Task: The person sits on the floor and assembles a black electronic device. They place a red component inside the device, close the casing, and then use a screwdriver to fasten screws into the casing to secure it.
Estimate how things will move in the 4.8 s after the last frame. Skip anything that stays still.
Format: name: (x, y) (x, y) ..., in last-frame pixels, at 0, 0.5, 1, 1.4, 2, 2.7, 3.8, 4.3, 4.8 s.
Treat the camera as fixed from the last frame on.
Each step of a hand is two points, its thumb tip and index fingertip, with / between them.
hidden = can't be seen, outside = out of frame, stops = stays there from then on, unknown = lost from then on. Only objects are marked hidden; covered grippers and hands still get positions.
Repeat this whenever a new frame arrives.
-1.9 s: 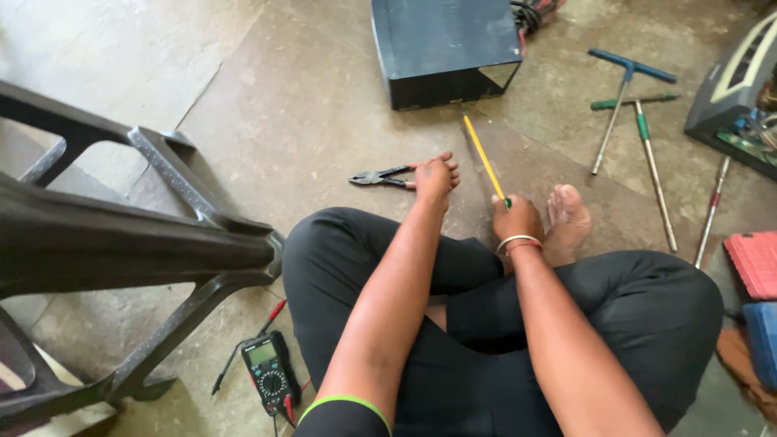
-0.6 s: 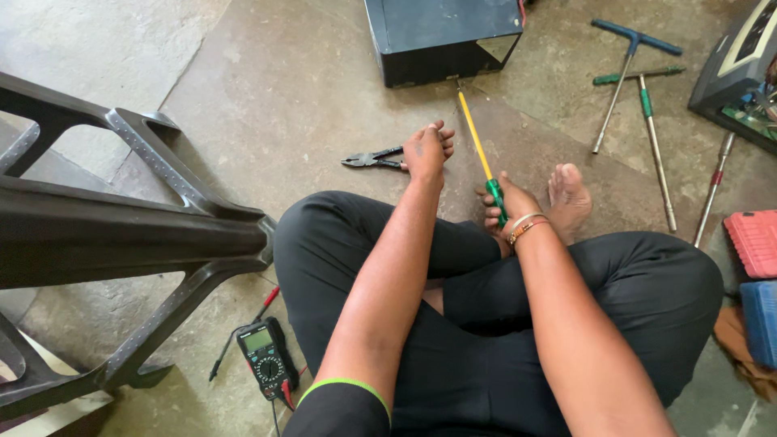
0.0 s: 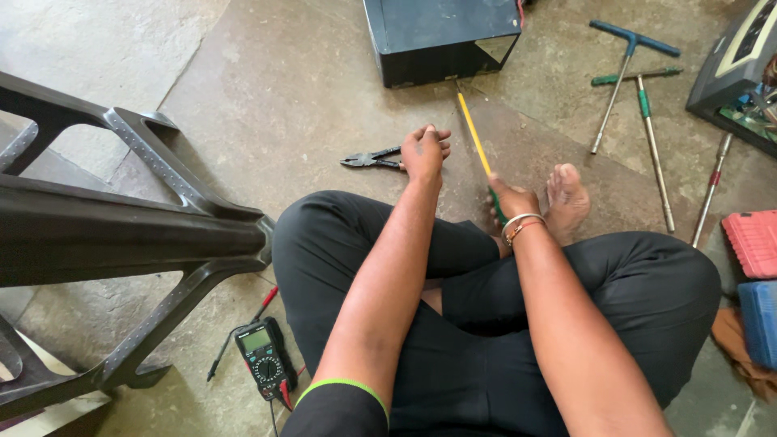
yellow screwdriver with green handle: (481, 154) (480, 155) (479, 155) (478, 156) (473, 155) (475, 161) (468, 168) (447, 171) (442, 172)
left hand: (430, 127)/(435, 125) (440, 126)/(442, 121) (436, 126)/(439, 123) (433, 122)/(444, 118) (424, 116)/(445, 111) (443, 113)/(448, 92) (418, 94)/(427, 97) (390, 98)/(397, 107) (394, 96)/(400, 104)
right hand: (493, 172)/(486, 192) (492, 173)/(483, 193) (484, 177)/(484, 189) (477, 183)/(483, 182) (474, 170)/(464, 192) (464, 184)/(472, 200) (470, 196)/(481, 201) (464, 209)/(469, 203) (454, 204)/(457, 202)

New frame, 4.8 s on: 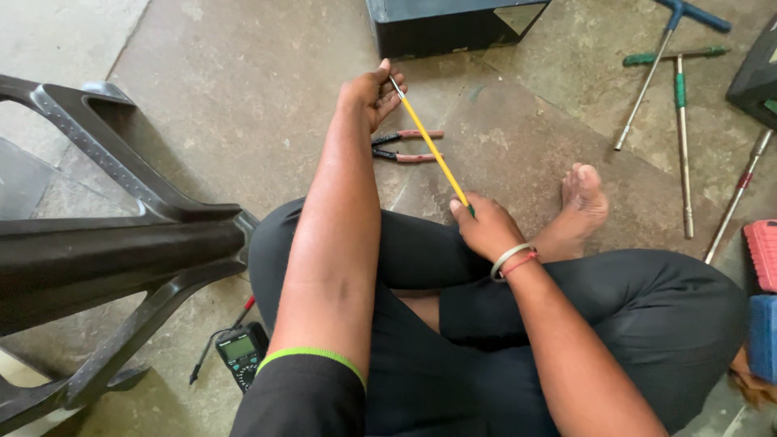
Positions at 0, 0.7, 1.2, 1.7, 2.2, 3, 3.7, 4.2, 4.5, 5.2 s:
yellow screwdriver with green handle: (442, 164) (436, 154) (436, 154) (441, 148) (420, 165) (419, 157) stops
left hand: (385, 63)/(393, 73) (381, 73)/(391, 64) (382, 71)/(391, 64) (376, 66)/(384, 67) (406, 130)/(402, 145) (423, 141)/(401, 146) (423, 141)/(412, 141) (420, 129)/(406, 129) (421, 133)/(410, 133) (424, 125)/(401, 133)
right hand: (454, 203)/(458, 198) (446, 190)/(452, 190) (446, 188)/(445, 196) (449, 178)/(448, 184) (421, 186)/(415, 189) (419, 172)/(416, 179) (419, 168)/(416, 183) (423, 161)/(416, 174) (415, 164)/(415, 173) (417, 156)/(413, 169)

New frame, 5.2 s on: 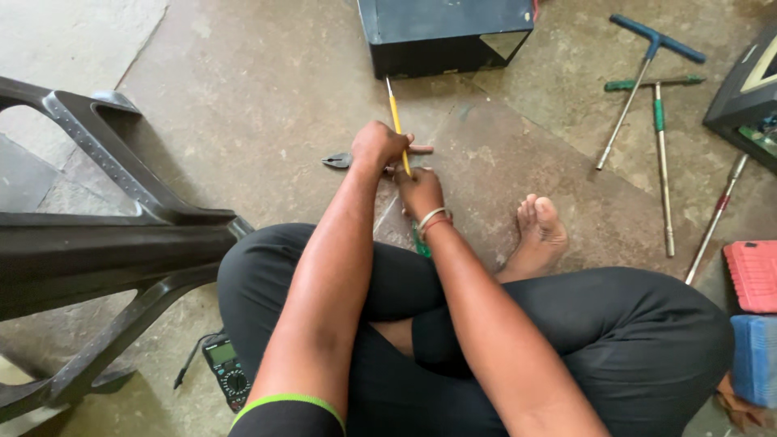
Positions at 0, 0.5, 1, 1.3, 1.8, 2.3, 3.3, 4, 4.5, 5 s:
yellow screwdriver with green handle: (406, 163) (405, 157) (405, 156) (408, 160) (407, 158) (414, 166) (523, 43) (398, 54) (385, 40) (527, 84)
black box-shaped electronic device: (446, 21) (446, 21) (446, 21) (446, 21) (446, 21) (446, 21) (421, 18) (331, 16) (348, 19) (348, 19)
handful of small black screws: hidden hidden hidden hidden hidden hidden (297, 106) (289, 105) (317, 101) (358, 94)
left hand: (411, 139)/(390, 145) (413, 135)/(388, 139) (415, 135)/(392, 135) (411, 129)/(391, 132) (414, 131)/(394, 133) (404, 120)/(391, 128) (269, 84)/(287, 69) (268, 85)/(273, 65) (294, 81)/(306, 62) (347, 90)/(358, 50)
right hand: (403, 166)/(399, 179) (408, 164)/(401, 186) (407, 162)/(401, 185) (410, 164)/(403, 191) (407, 163)/(405, 191) (410, 178)/(413, 202) (490, 74)/(506, 29) (374, 110)/(373, 80) (366, 92)/(361, 69) (501, 142)/(484, 126)

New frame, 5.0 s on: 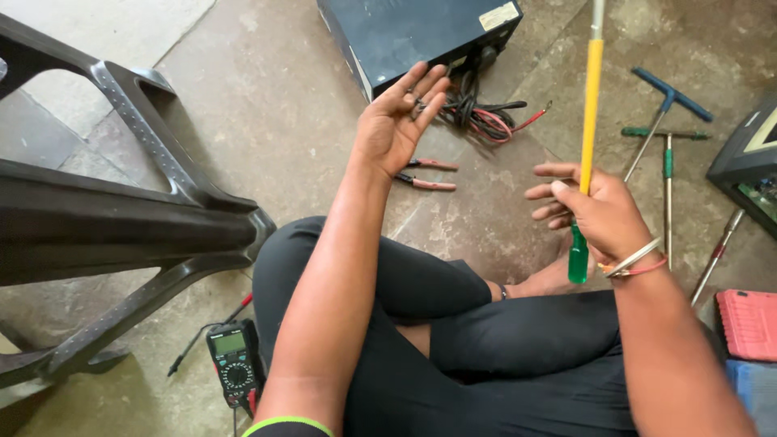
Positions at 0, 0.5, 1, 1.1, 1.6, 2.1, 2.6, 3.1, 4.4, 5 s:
yellow screwdriver with green handle: (590, 127) (531, 143) (510, 166) (510, 162) (509, 158) (508, 160) (494, 148) (495, 156) (500, 148) (493, 148)
handful of small black screws: (418, 107) (421, 118) (423, 127) (423, 126) (431, 119) (438, 116) hidden hidden hidden hidden
left hand: (410, 101)/(425, 65) (443, 112)/(453, 106) (435, 94)/(442, 98) (434, 90)/(442, 96) (437, 82)/(444, 89) (443, 81)/(452, 86) (443, 75)/(452, 73) (444, 77)/(453, 76) (447, 85)/(451, 81) (470, 108)/(479, 114)
right hand: (555, 178)/(538, 159) (527, 184)/(515, 174) (519, 188)/(517, 184) (522, 187)/(519, 179) (525, 182)/(524, 171) (519, 180)/(524, 170) (503, 175)/(499, 171) (499, 177)/(500, 177) (505, 168)/(513, 165) (501, 167)/(498, 168)

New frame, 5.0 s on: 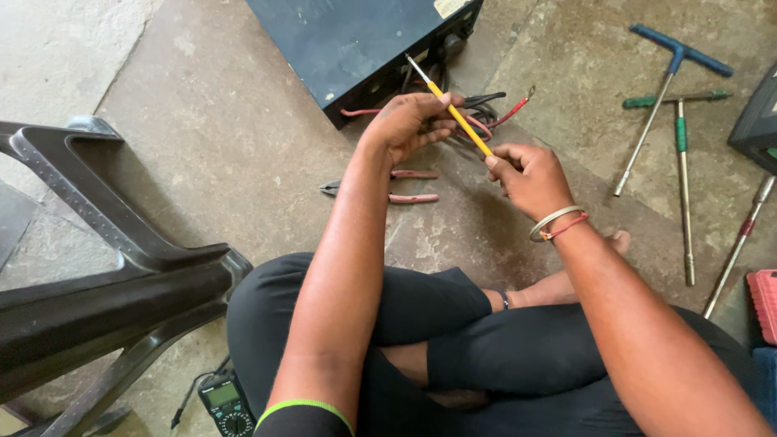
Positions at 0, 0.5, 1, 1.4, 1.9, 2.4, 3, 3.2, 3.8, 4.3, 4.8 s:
yellow screwdriver with green handle: (477, 141) (479, 150) (484, 146) (480, 152) (495, 153) (488, 151) (485, 151) (495, 151) (487, 147) stops
left hand: (444, 98)/(456, 102) (443, 96)/(456, 104) (450, 92)/(452, 104) (443, 91)/(454, 100) (446, 84)/(455, 96) (446, 77)/(454, 95) (451, 82)/(454, 98) stops
right hand: (488, 162)/(486, 163) (508, 197)/(502, 198) (494, 183)/(508, 181) (489, 179)/(491, 187) (535, 223)/(552, 216) (535, 190)/(528, 208) (524, 193)/(526, 203) (523, 194)/(531, 198) (519, 193)/(528, 204) (518, 195)/(525, 196) (519, 193)/(530, 192)

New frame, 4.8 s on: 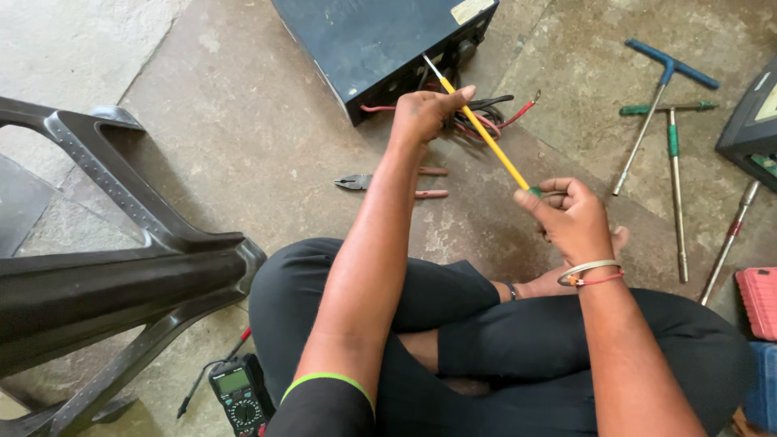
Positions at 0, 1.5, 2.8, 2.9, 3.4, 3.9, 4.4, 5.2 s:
yellow screwdriver with green handle: (497, 149) (494, 139) (487, 141) (491, 143) (509, 143) (510, 153) (526, 189) (544, 191)
handful of small black screws: hidden hidden hidden hidden (432, 146) (436, 142) (416, 125) (425, 126)
left hand: (468, 94)/(457, 113) (399, 61)/(394, 32) (411, 84)/(404, 42) (422, 86)/(420, 59) (426, 138)/(442, 113) (432, 123)/(448, 107) (407, 98)/(425, 87) (421, 96)/(437, 84)
right hand: (528, 194)/(537, 195) (520, 187)/(530, 182) (518, 185)/(509, 185) (514, 184)/(507, 186) (530, 190)/(530, 186) (534, 197)/(544, 186) (556, 226)/(560, 207) (578, 229)/(580, 210)

